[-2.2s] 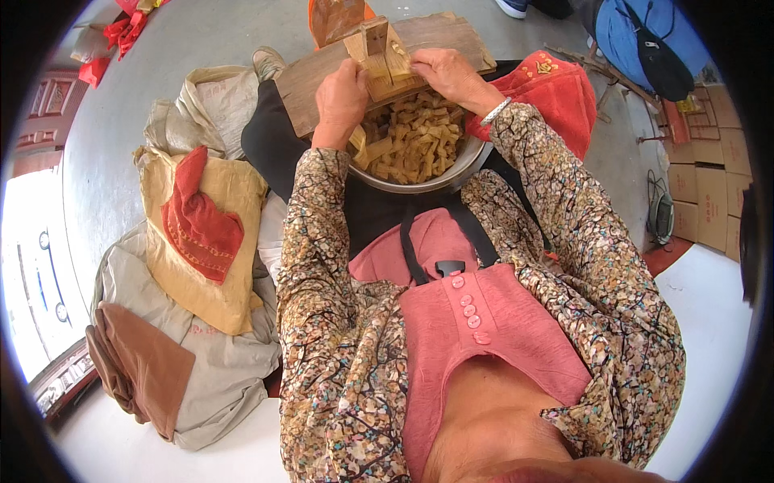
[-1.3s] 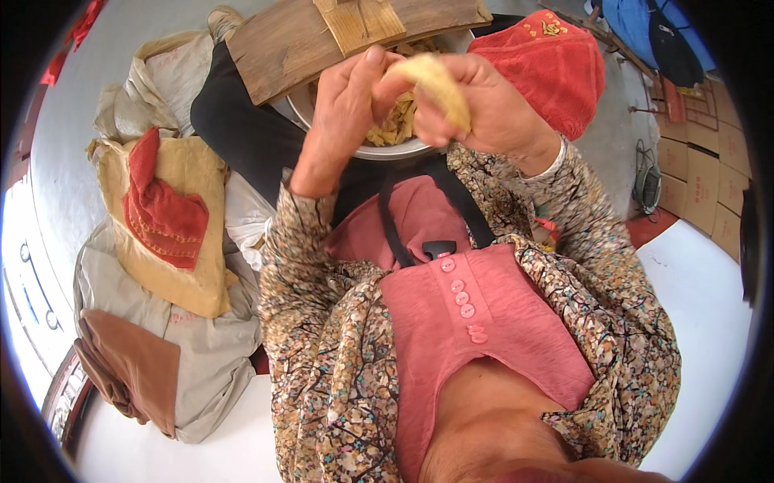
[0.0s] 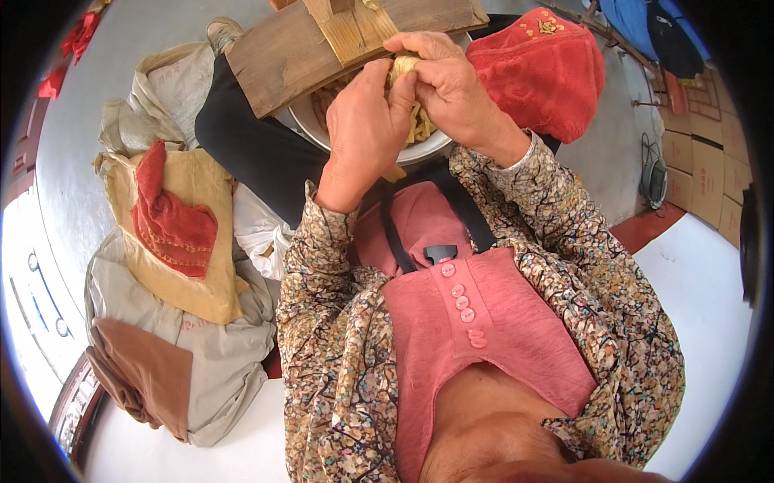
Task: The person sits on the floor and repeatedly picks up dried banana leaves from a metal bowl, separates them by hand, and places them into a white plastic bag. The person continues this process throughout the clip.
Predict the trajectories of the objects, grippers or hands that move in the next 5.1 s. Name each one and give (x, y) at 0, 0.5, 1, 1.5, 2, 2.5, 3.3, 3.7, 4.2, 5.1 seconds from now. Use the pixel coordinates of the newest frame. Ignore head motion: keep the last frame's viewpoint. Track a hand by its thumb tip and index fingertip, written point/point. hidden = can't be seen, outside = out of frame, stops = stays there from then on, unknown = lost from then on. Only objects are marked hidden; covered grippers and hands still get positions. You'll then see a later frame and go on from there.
single yellow dried strip: (403, 69) (398, 87) (413, 95) (413, 74) (388, 57) (367, 28) (347, 153) (375, 67) (381, 78) (403, 125)
left hand: (407, 78)/(394, 68) (390, 112)/(389, 105) (399, 115)/(393, 110) (382, 106)/(376, 106) (372, 71)/(375, 69) (328, 27)/(324, 28) (343, 40)/(360, 62) (358, 79)/(348, 71) (395, 101)/(402, 94) (385, 133)/(391, 99)
right hand: (403, 82)/(393, 73) (427, 31)/(409, 21) (426, 100)/(425, 83) (439, 62)/(414, 39) (412, 47)/(406, 50) (392, 20)/(392, 20) (353, 16)/(374, 4) (370, 54)/(387, 46) (377, 70)/(356, 64) (399, 119)/(382, 130)

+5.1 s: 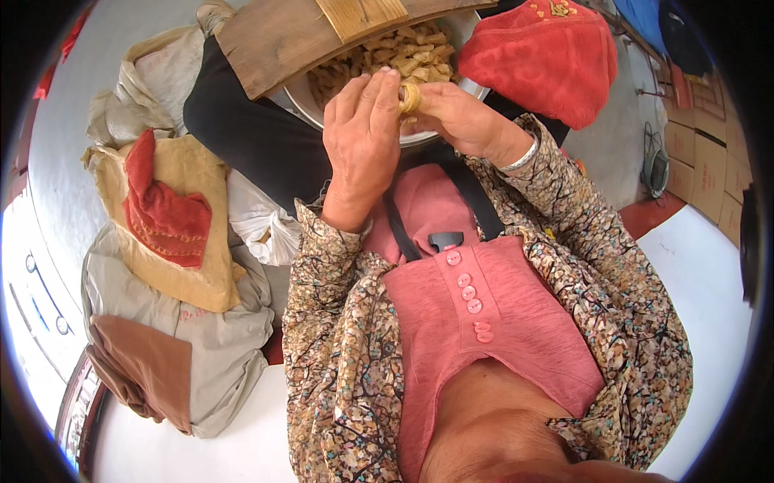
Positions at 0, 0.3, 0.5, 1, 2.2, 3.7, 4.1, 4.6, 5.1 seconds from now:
single yellow dried strip: (409, 98) (413, 104) (400, 100) (396, 86) (417, 120) (372, 6) (370, 6) (396, 23) (559, 481)
left hand: (390, 106)/(396, 71) (395, 121)/(403, 80) (412, 112)/(397, 69) (373, 81)/(407, 90) (407, 129)/(402, 130) (346, 9)/(352, 6) (347, 5)/(349, 7) outside outside
right hand: (404, 92)/(386, 103) (406, 97)/(383, 98) (400, 98)/(383, 93) (398, 62)/(386, 61) (410, 125)/(419, 101) outside outside (422, 11)/(391, 16) (571, 445)/(481, 472)

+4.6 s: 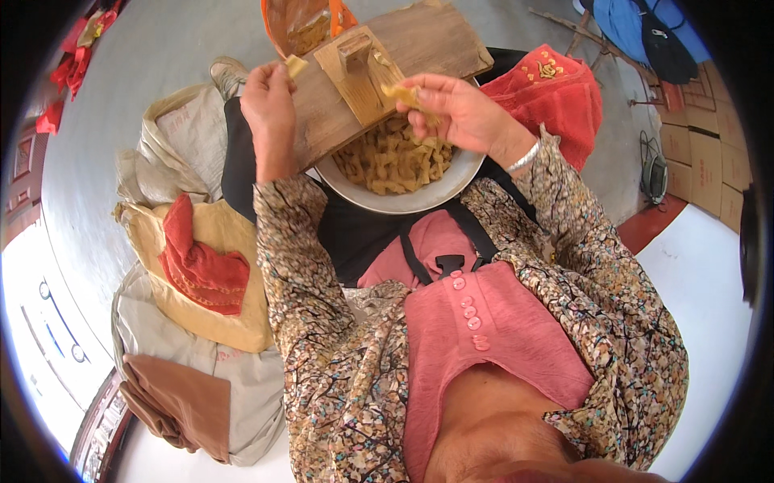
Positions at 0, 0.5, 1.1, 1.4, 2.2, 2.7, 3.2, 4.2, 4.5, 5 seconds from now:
single yellow dried strip: (404, 95) (507, 411) (411, 224) (433, 120) (431, 174) hidden hidden hidden hidden hidden
white plastic bag: (302, 272) (302, 272) (302, 272) (302, 272) (302, 272) (312, 260) (333, 263) (303, 259) (306, 239) (306, 239)
bundle of long yellow dried strips: hidden hidden hidden hidden hidden hidden (362, 276) (340, 245) (335, 245) (327, 246)
left hand: (286, 62)/(291, 66) (270, 17)/(260, 12) (420, 162)/(409, 148) (417, 130)/(402, 120) (408, 172)/(395, 160) (345, 260)/(327, 255) (400, 312)/(398, 311) (361, 247)/(332, 233) (374, 238)/(357, 215) (353, 249)/(337, 233)
right hand: (423, 84)/(399, 89) (522, 396)/(451, 393) (448, 223)/(429, 205) (442, 163)/(430, 146) (445, 181)/(448, 177) (446, 160)/(437, 145) (463, 167)/(457, 158) (466, 161)/(463, 155) (466, 154)/(464, 149) (455, 152)/(450, 144)

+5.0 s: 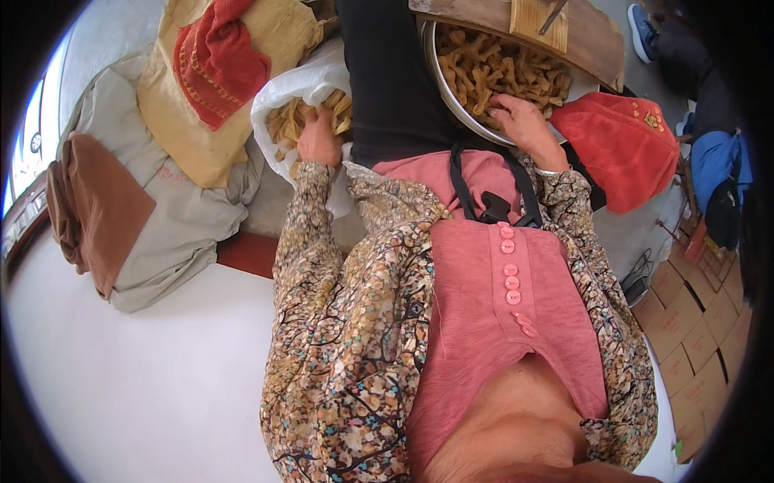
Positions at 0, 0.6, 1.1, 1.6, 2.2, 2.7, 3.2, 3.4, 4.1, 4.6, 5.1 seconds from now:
bundle of long yellow dried strips: (308, 121) (287, 179) (161, 151) (453, 55) (406, 83) (410, 88) (415, 109) (418, 105) (415, 97) (416, 103) (400, 108)
left hand: (333, 136)/(328, 112) (274, 190)/(265, 169) unknown
right hand: (496, 112)/(494, 102) (330, 163)/(282, 103) (144, 147)/(102, 68) (533, 61)/(547, 24) (494, 66)/(492, 46) (366, 72)/(359, 22) (490, 130)/(473, 89) (523, 114)/(511, 78) (500, 101)/(495, 73) (401, 144)/(353, 118) (454, 116)/(416, 84)

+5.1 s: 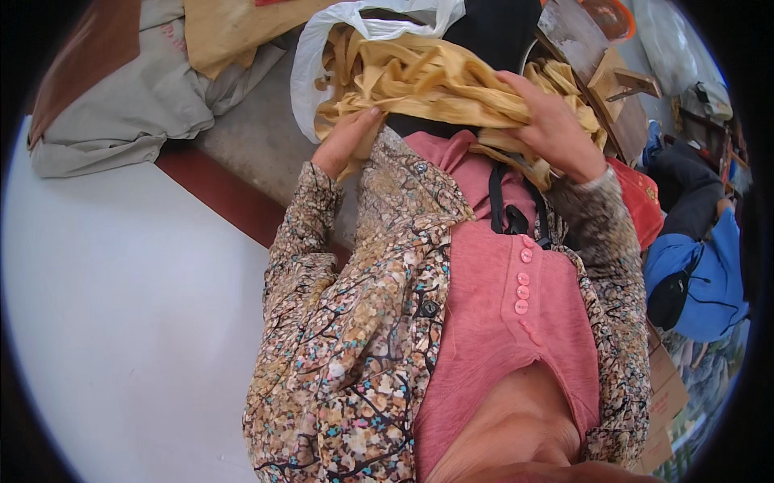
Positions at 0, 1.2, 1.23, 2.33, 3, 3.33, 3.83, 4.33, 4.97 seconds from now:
white plastic bag: (339, 48) (358, 11) (357, 12) (413, 8) stops
bundle of long yellow dried strips: (441, 91) (476, 79) (476, 78) (458, 78) (486, 45) (510, 33) (505, 96) (495, 92) (490, 106)
left hand: (371, 105)/(385, 114) outside outside/(396, 4) (405, 103)/(399, 61) (428, 36)/(429, 13) outside (341, 50)/(344, 31) (223, 23)/(225, 4) (494, 108)/(503, 79)
right hand: (514, 123)/(502, 74) (562, 133)/(567, 114) (552, 121)/(559, 99) (513, 106)/(494, 69) (524, 72)/(513, 32) (556, 52)/(548, 19) (631, 170)/(628, 153) (663, 205)/(663, 194) (521, 73)/(520, 72)

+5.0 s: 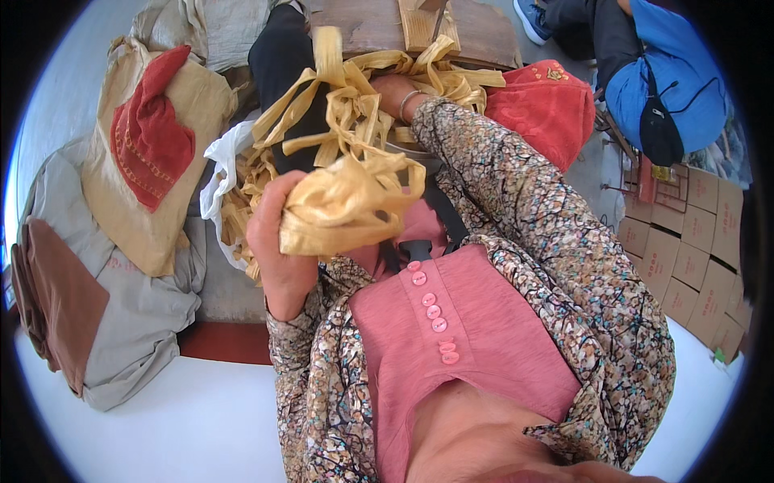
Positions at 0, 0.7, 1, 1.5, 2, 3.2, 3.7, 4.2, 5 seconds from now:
bundle of long yellow dried strips: (353, 163) (326, 164) (357, 167) (395, 127) (332, 166) (263, 170) (339, 139) (418, 117) (415, 111)
left hand: (316, 203)/(303, 177) (334, 197)/(310, 178) (333, 180)/(292, 152) (325, 160)/(284, 132) (304, 219)/(276, 199) (215, 12)/outside (378, 129)/(345, 59) (186, 15)/(208, 15) (250, 91)/(250, 78)
right hand: (371, 97)/(373, 94) (319, 186)/(278, 122) (458, 130)/(477, 19) (573, 62)/(551, 20) (397, 180)/(361, 64) (179, 60)/(177, 26) unknown

